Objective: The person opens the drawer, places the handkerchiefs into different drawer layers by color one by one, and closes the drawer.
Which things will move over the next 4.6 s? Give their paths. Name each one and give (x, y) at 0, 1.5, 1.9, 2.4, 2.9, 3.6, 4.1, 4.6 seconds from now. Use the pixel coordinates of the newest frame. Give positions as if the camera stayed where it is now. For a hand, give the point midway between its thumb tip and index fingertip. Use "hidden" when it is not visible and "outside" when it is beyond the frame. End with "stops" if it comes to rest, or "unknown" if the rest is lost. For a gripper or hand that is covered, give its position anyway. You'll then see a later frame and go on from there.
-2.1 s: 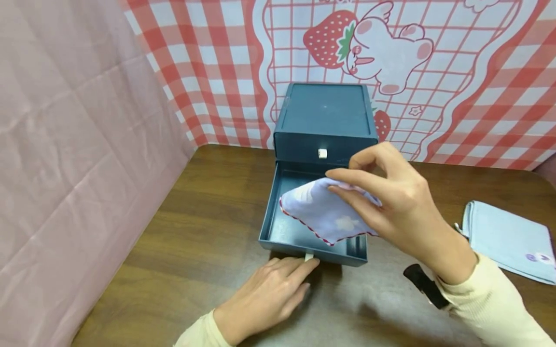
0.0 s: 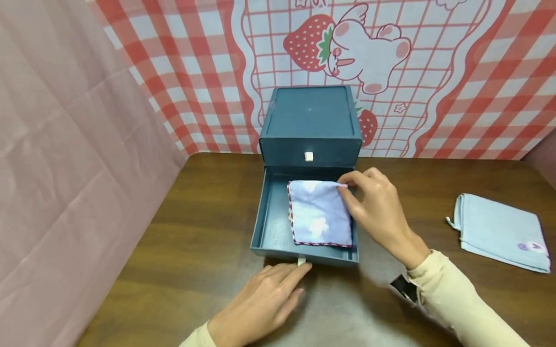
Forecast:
lavender handkerchief with checkered trim: (319, 213) (314, 223) (308, 217) stops
right hand: (343, 185) (333, 234) (327, 228) (339, 222) (367, 214) (422, 203) (452, 195) (471, 195)

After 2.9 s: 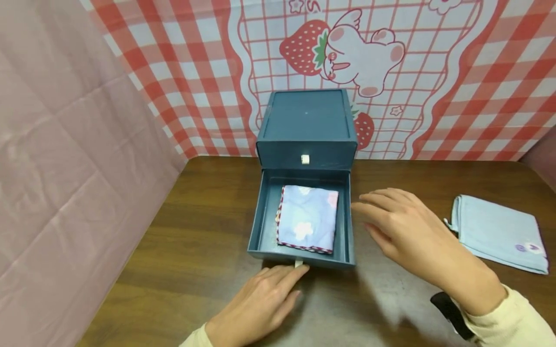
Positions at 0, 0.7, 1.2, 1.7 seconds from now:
right hand: (363, 216) (418, 204) (448, 196) (467, 196)

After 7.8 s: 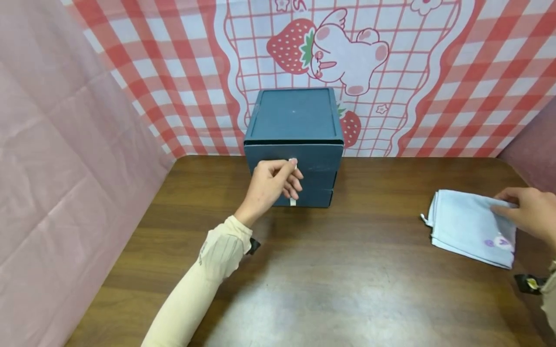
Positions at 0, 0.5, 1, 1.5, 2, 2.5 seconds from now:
teal plastic drawer with white tab: (294, 156) (294, 161) (293, 169) (294, 179) (293, 186) (296, 193)
left hand: (304, 171) (304, 178) (301, 197) (302, 220) (302, 233) (306, 250)
right hand: (499, 206) (494, 202) (493, 200) (492, 199) (496, 196) (496, 192)

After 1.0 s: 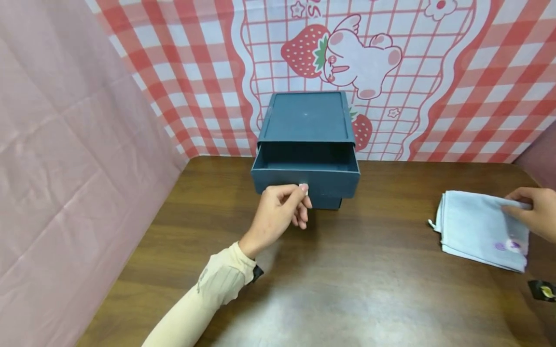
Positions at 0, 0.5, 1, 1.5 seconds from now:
teal plastic drawer with white tab: (306, 170) (307, 179) (306, 186) (308, 192)
left hand: (313, 197) (315, 219) (314, 232) (318, 249)

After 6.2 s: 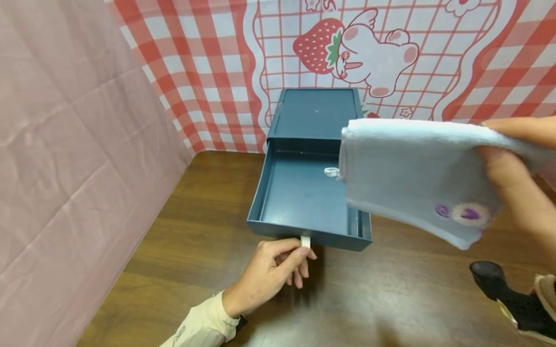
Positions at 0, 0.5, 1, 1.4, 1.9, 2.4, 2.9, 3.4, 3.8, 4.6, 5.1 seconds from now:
light blue handkerchief with embroidered patch: hidden hidden hidden (311, 178) (307, 185) (312, 186) (315, 187) (316, 188) stops
teal plastic drawer with white tab: (311, 195) (310, 196) (310, 207) (309, 212) (310, 205) (310, 201) (311, 199) (311, 198) stops

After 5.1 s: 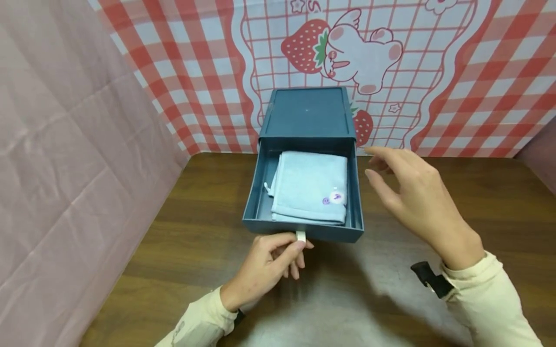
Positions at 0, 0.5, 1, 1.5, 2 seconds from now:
teal plastic drawer with white tab: (304, 192) (304, 191) (303, 189) (303, 178) (305, 167)
left hand: (313, 245) (313, 245) (313, 239) (311, 215) (314, 195)
right hand: (371, 165) (406, 212) (419, 246) (423, 257) (430, 263)

